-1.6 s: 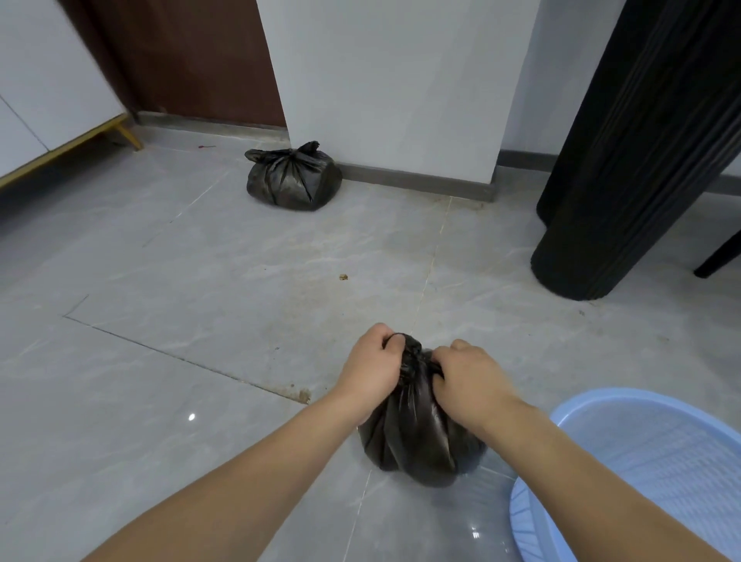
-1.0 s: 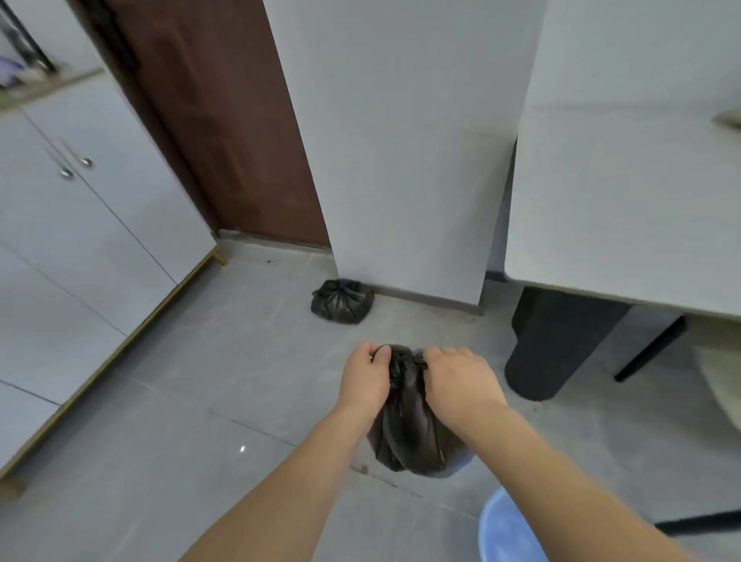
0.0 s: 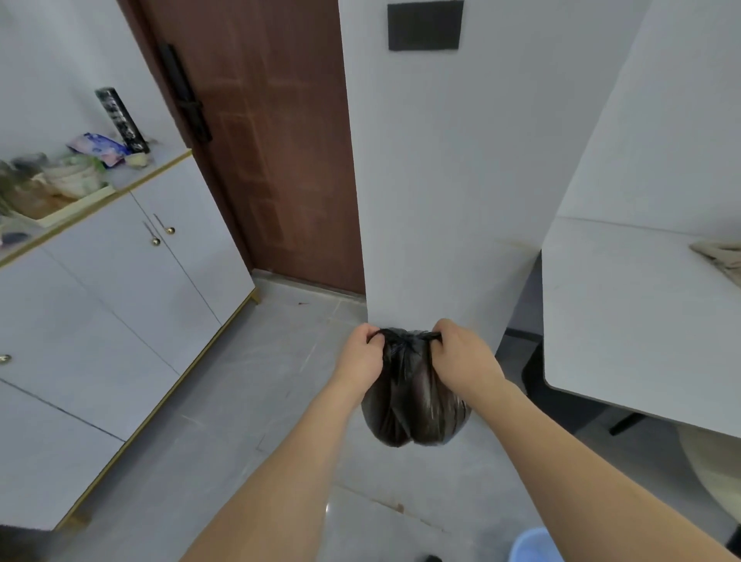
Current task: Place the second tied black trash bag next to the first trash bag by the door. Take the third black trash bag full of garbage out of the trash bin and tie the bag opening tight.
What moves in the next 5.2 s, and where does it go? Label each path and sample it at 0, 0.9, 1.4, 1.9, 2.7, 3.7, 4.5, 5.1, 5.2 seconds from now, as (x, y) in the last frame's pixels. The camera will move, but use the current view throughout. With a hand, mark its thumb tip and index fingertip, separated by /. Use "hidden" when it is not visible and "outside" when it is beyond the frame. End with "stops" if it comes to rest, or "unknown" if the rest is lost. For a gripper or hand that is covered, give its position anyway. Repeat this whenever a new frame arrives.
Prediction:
tied black trash bag: (412, 392) (412, 325) (413, 347) (415, 342) (415, 342) hidden hidden hidden hidden
left hand: (379, 336)/(386, 339) (402, 309)/(405, 311) (404, 334)/(406, 335) (405, 250)/(401, 250) (464, 86)/(464, 62) outside unknown
right hand: (439, 337)/(438, 342) (426, 313)/(422, 314) (423, 343)/(421, 342) (436, 261)/(442, 260) (517, 119)/(535, 112) outside unknown

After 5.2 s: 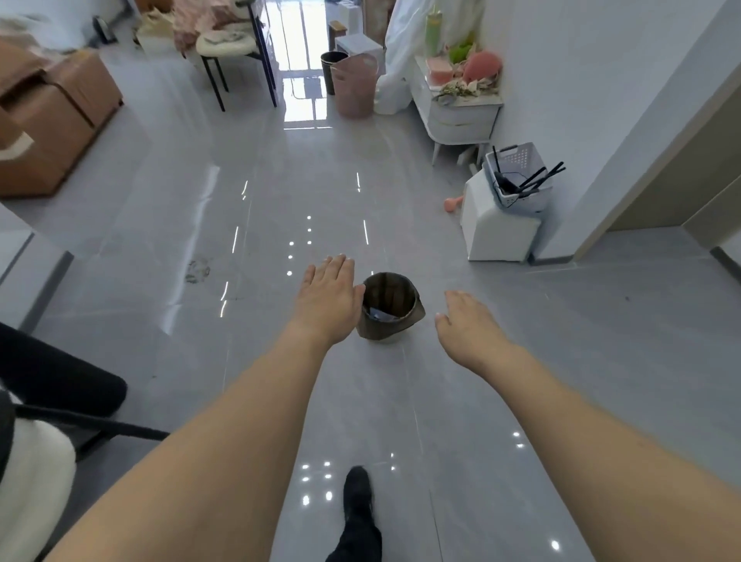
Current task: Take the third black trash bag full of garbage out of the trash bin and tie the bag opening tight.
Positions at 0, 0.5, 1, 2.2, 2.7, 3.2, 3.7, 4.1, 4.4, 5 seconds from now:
black trash bag: (390, 305) (390, 305) (390, 305) (387, 302) (386, 301) (385, 290) (351, 278) (320, 325) (321, 351) (320, 356)
left hand: (357, 284)/(346, 258) (368, 229)/(358, 217) (363, 298)/(356, 293) (356, 313)/(357, 315) (360, 282)/(364, 284) (350, 269)/(357, 260) (307, 257)/(316, 247) (285, 312)/(291, 301) (278, 348)/(282, 340) (302, 360)/(296, 357)
right hand: (441, 314)/(447, 300) (436, 248)/(437, 251) (419, 304)/(426, 300) (421, 311)/(420, 310) (422, 284)/(419, 277) (418, 264)/(420, 262) (377, 245)/(379, 244) (343, 287)/(341, 284) (345, 312)/(341, 310) (334, 350)/(341, 336)

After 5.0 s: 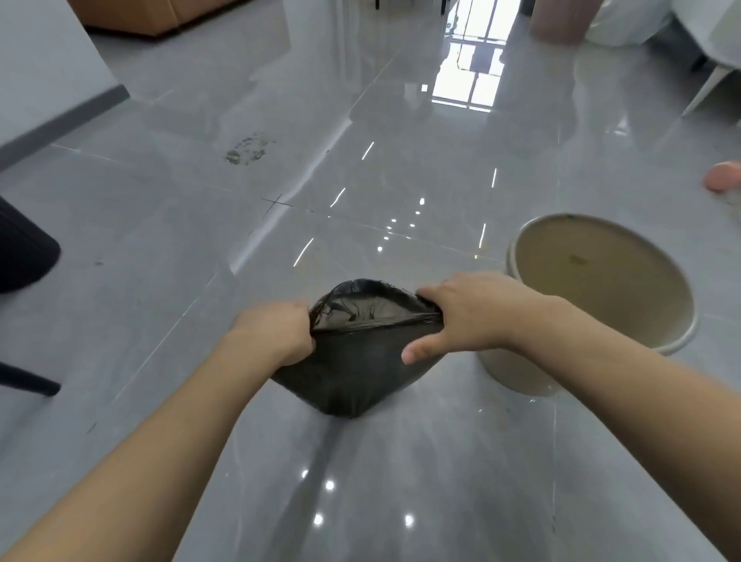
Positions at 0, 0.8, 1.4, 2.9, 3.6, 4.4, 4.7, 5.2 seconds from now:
black trash bag: (359, 350) (387, 343) (365, 392) (391, 378) (393, 378) (389, 377) (381, 379) (380, 387)
left hand: (311, 339)/(299, 326) (340, 314)/(349, 314) (314, 397)/(313, 396) (364, 399)/(385, 441) (373, 429)/(348, 428) (294, 493)/(320, 457) (279, 477)/(290, 448) (323, 372)/(319, 373)
right hand: (403, 352)/(438, 319) (473, 281)/(478, 258) (396, 410)/(428, 398) (425, 387)/(445, 414) (444, 361)/(447, 379) (376, 371)/(368, 347) (341, 395)/(333, 375) (359, 401)/(360, 421)

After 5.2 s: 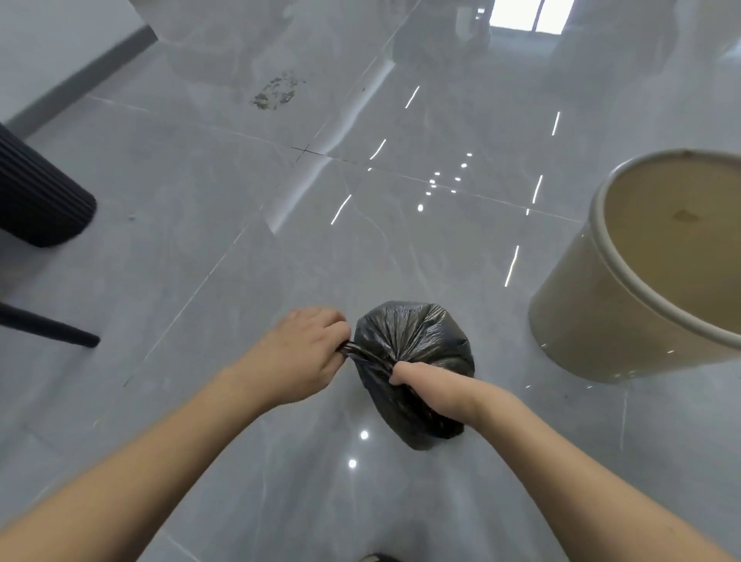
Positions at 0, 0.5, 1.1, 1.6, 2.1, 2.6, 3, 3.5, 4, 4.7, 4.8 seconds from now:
black trash bag: (413, 365) (426, 385) (438, 349) (434, 387) (438, 388) (442, 396) (457, 405) (458, 402) (458, 403) (447, 403) (444, 402)
left hand: (348, 344)/(343, 345) (419, 310)/(424, 323) (414, 296)/(415, 316) (408, 322)/(417, 339) (428, 315)/(441, 323) (447, 336)/(441, 329) (445, 359)/(439, 360) (439, 339)/(437, 340) (430, 376)/(432, 356) (411, 349)/(405, 373) (405, 350)/(398, 369)
right hand: (389, 379)/(389, 402) (437, 377)/(451, 377) (466, 327)/(472, 339) (453, 356)/(452, 333) (477, 364)/(470, 360) (480, 361)/(473, 354) (480, 366)/(480, 376) (479, 361)/(465, 375) (495, 373)/(484, 380) (504, 375)/(474, 364) (505, 363)/(477, 358)

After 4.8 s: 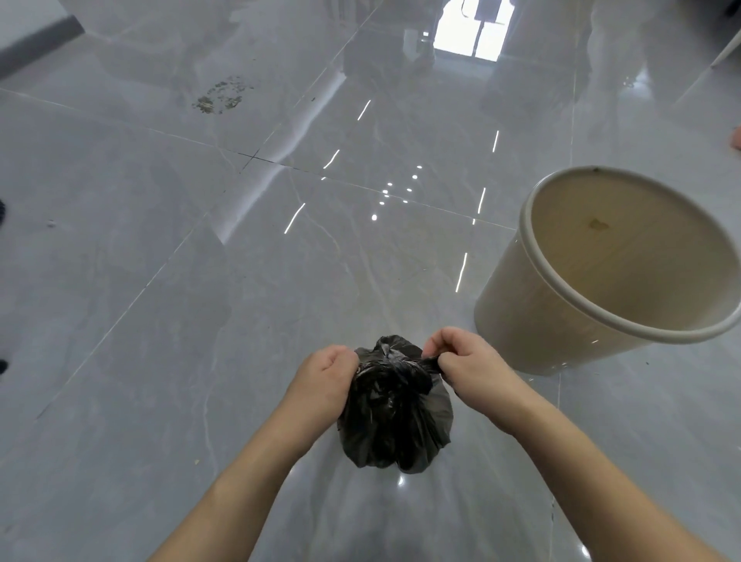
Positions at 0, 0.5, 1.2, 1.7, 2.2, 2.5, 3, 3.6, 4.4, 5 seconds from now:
black trash bag: (395, 406) (388, 406) (402, 386) (390, 406) (401, 375) (402, 371) (407, 403) (414, 411) (423, 417) (425, 423)
left hand: (355, 357)/(349, 376) (306, 385)/(328, 379) (380, 419)/(365, 421) (335, 394)/(337, 394) (358, 353)/(376, 347) (362, 352)/(368, 353) (371, 357)/(380, 354) (390, 352)/(395, 350) (415, 414)/(392, 373) (397, 401)/(389, 380)
right hand: (450, 364)/(425, 361) (414, 382)/(438, 408) (452, 341)/(441, 346) (383, 389)/(381, 405) (395, 394)/(414, 394) (409, 382)/(425, 381) (423, 399)/(428, 396) (440, 382)/(433, 367) (433, 385)/(436, 389) (426, 376)/(431, 389)

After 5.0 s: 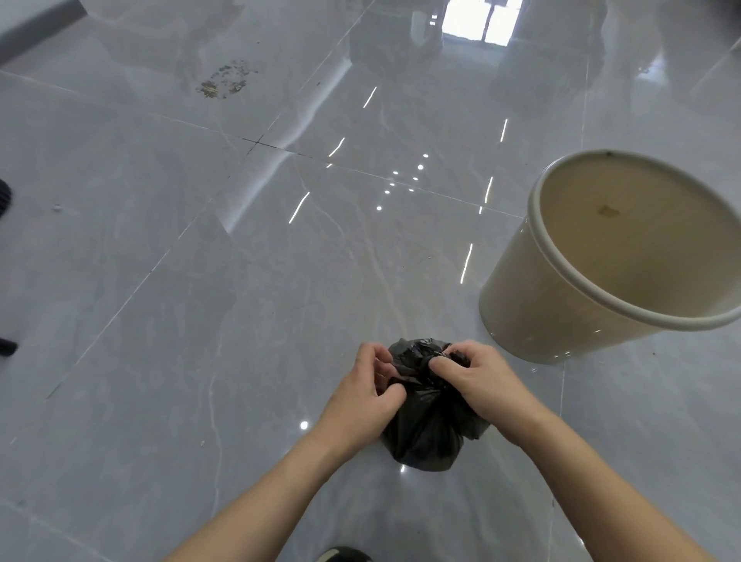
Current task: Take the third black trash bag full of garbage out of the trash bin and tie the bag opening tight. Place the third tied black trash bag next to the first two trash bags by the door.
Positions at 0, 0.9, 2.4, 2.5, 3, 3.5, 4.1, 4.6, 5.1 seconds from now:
black trash bag: (428, 408) (424, 393) (418, 391) (424, 392) (422, 391) (416, 389) (440, 289) hidden hidden
left hand: (401, 386)/(393, 365) (391, 363)/(394, 372) (347, 351)/(343, 339) (399, 376)/(386, 319) (383, 365)/(380, 358) (396, 361)/(392, 371) (400, 268)/(409, 276) unknown
right hand: (430, 361)/(435, 375) (440, 356)/(459, 365) (475, 363)/(456, 347) (468, 365)/(452, 352) (462, 375)/(446, 353) (440, 365)/(442, 366) (461, 272)/(467, 284) unknown

